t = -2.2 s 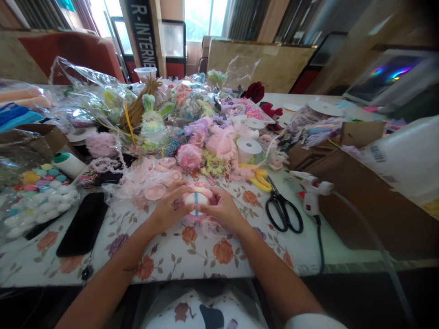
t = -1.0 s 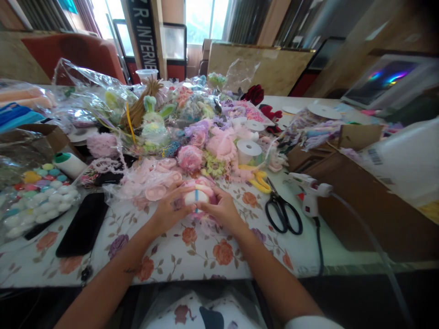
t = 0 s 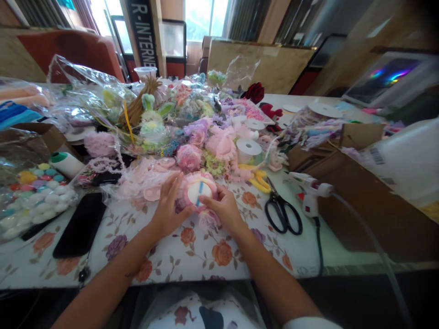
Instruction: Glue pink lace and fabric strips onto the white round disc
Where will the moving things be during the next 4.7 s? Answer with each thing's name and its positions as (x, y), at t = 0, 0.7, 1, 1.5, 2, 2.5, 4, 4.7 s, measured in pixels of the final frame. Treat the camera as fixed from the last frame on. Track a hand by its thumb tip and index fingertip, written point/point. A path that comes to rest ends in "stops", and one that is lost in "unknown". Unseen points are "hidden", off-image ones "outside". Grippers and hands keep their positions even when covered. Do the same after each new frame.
left hand: (194, 206)/(186, 176) (195, 209)/(192, 183) (191, 206)/(191, 181) (191, 209)/(191, 183) (195, 212)/(195, 187) (196, 213)/(195, 188) (194, 210)/(192, 187) (195, 212)/(195, 190)
right hand: (199, 196)/(201, 187) (200, 197)/(202, 187) (199, 198)/(202, 185) (200, 201)/(202, 186) (199, 203)/(198, 186) (199, 204)/(199, 189) (201, 198)/(203, 187) (197, 206)/(198, 193)

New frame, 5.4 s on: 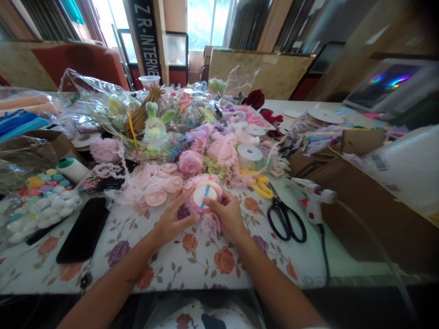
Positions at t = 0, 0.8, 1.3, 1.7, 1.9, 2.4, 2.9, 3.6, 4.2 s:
white round disc with pink lace and strips: (204, 195) (214, 189) (205, 194) (204, 195) (202, 197) (201, 197) (197, 201) (188, 194) (187, 196)
left hand: (196, 215)/(193, 189) (201, 219)/(202, 196) (197, 215)/(195, 189) (197, 214)/(193, 184) (196, 214)/(196, 188) (183, 199)/(183, 199) (197, 213)/(191, 192) (188, 203)/(185, 190) (192, 205)/(190, 195)
right hand: (206, 198)/(208, 189) (214, 191)/(216, 182) (204, 199)/(207, 189) (204, 199)/(207, 189) (202, 201)/(205, 187) (201, 204)/(204, 189) (198, 211)/(201, 195) (211, 198)/(216, 208) (185, 220)/(187, 212)

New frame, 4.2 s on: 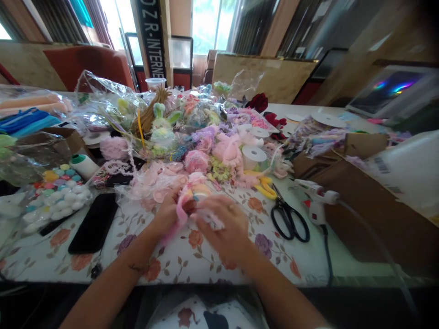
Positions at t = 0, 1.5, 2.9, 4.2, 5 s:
white round disc with pink lace and strips: (195, 192) (196, 201) (201, 200) (189, 186) (188, 187)
black-handled scissors: (287, 215) (287, 215) (287, 215) (280, 209) (261, 226)
left hand: (199, 201)/(197, 192) (188, 191)/(191, 192) (195, 201)/(196, 194) (183, 189)/(180, 185) (183, 188)/(181, 185)
right hand: (195, 214)/(197, 206) (207, 200)/(204, 196) (202, 210)/(206, 198) (278, 212)/(285, 210) (265, 220)/(248, 232)

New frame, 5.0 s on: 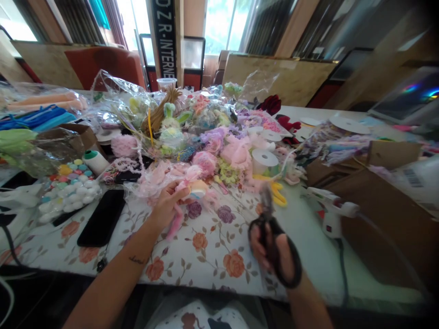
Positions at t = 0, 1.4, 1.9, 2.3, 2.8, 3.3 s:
black-handled scissors: (272, 236) (214, 235) (215, 236) (212, 236) stops
right hand: (275, 229)/(256, 240) (219, 226)/(201, 248) (218, 230)/(206, 253) (216, 232)/(206, 252) (209, 234)/(199, 248) (209, 231)/(203, 252)

